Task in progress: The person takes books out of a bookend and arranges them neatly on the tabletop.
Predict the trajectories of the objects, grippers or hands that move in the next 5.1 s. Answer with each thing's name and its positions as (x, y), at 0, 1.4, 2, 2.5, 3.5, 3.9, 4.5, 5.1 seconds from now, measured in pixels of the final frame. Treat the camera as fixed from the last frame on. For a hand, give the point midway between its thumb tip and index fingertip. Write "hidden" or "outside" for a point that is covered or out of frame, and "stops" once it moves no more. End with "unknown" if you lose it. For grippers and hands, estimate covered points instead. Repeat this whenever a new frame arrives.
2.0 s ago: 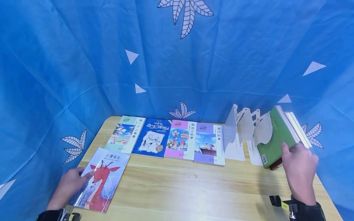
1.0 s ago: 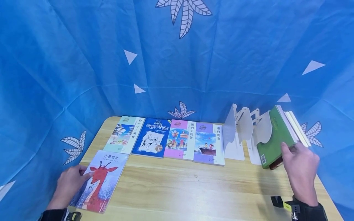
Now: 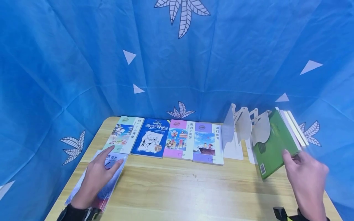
green book with cartoon children cover: (275, 144) (274, 159) (262, 162) (250, 161) (229, 160) (218, 158) (206, 155) (205, 156)
left hand: (113, 154) (144, 155) (153, 157) (160, 159) (182, 172) (194, 178) (201, 180) (194, 176)
right hand: (284, 152) (291, 179) (277, 180) unknown

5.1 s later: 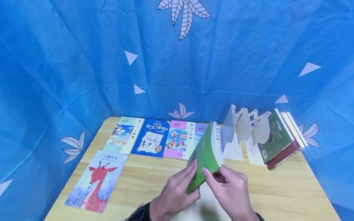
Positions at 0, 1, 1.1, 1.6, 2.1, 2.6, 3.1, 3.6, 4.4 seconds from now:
green book with cartoon children cover: (205, 157) (186, 156) (180, 156) (166, 156) (152, 162) (146, 171) (142, 175) (140, 179) (137, 185)
left hand: (194, 176) (165, 163) (160, 161) (144, 155) (132, 156) (128, 162) (124, 167) (120, 171) (118, 177)
right hand: (202, 170) (210, 158) (214, 155) (237, 147) (256, 144) (266, 141) (274, 140) (279, 142) (283, 143)

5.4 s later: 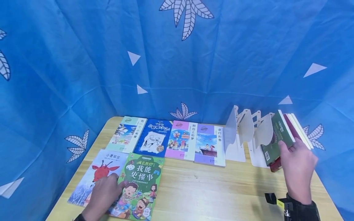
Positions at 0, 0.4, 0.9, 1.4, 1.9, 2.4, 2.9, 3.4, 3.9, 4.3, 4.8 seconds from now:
Sherlock Holmes book with dark green back: (277, 138) (278, 137) (278, 138) (277, 140) (278, 143) (288, 148) (291, 154) (285, 156) (270, 160) (261, 160) (243, 157)
left hand: (118, 184) (118, 184) (118, 186) (119, 187) (121, 186) (128, 171) (138, 159) (148, 158) (162, 159) (176, 163) (199, 170)
right hand: (284, 142) (283, 139) (284, 139) (285, 143) (290, 145) (301, 154) (305, 162) (300, 166) (284, 168) (272, 167) (251, 165)

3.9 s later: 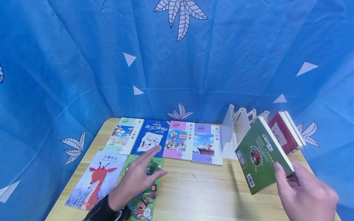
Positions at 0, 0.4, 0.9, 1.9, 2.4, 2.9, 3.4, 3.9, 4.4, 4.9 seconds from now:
Sherlock Holmes book with dark green back: (262, 157) (252, 157) (235, 155) (214, 154) (215, 148) (216, 149) (203, 153) (188, 158) (180, 169) (179, 177)
left hand: (159, 159) (174, 162) (196, 169) (213, 174) (205, 167) (200, 161) (186, 161) (173, 160) (164, 167) (163, 174)
right hand: (279, 165) (267, 164) (247, 163) (217, 163) (208, 164) (207, 163) (218, 153) (242, 148) (263, 146) (279, 143)

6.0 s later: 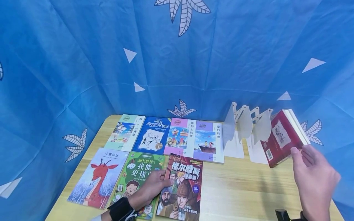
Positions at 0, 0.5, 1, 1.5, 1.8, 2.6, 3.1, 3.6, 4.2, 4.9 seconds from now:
red Diary of a Wimpy Kid book: (281, 138) (281, 138) (281, 138) (278, 138) (278, 138) (278, 138) (279, 138) (279, 138) (279, 142) (283, 147)
left hand: (170, 178) (166, 184) (164, 177) (161, 186) (161, 187) (162, 187) (162, 188) (163, 179) (180, 160) (200, 156)
right hand: (295, 146) (294, 147) (293, 147) (288, 145) (285, 150) (289, 145) (289, 143) (288, 144) (290, 147) (296, 157)

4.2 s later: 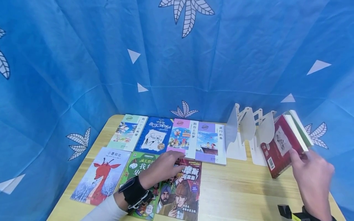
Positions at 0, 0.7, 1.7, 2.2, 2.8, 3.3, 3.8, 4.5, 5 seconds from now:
red Diary of a Wimpy Kid book: (283, 145) (286, 150) (289, 165) (279, 167) (265, 165) (259, 163) (259, 163) (263, 161) (244, 178)
left hand: (182, 161) (202, 158) (229, 169) (247, 179) (256, 187) (255, 184) (247, 180) (241, 178) (229, 177)
right hand: (294, 150) (300, 161) (305, 175) (291, 175) (271, 173) (264, 171) (258, 172) (253, 167) (262, 165)

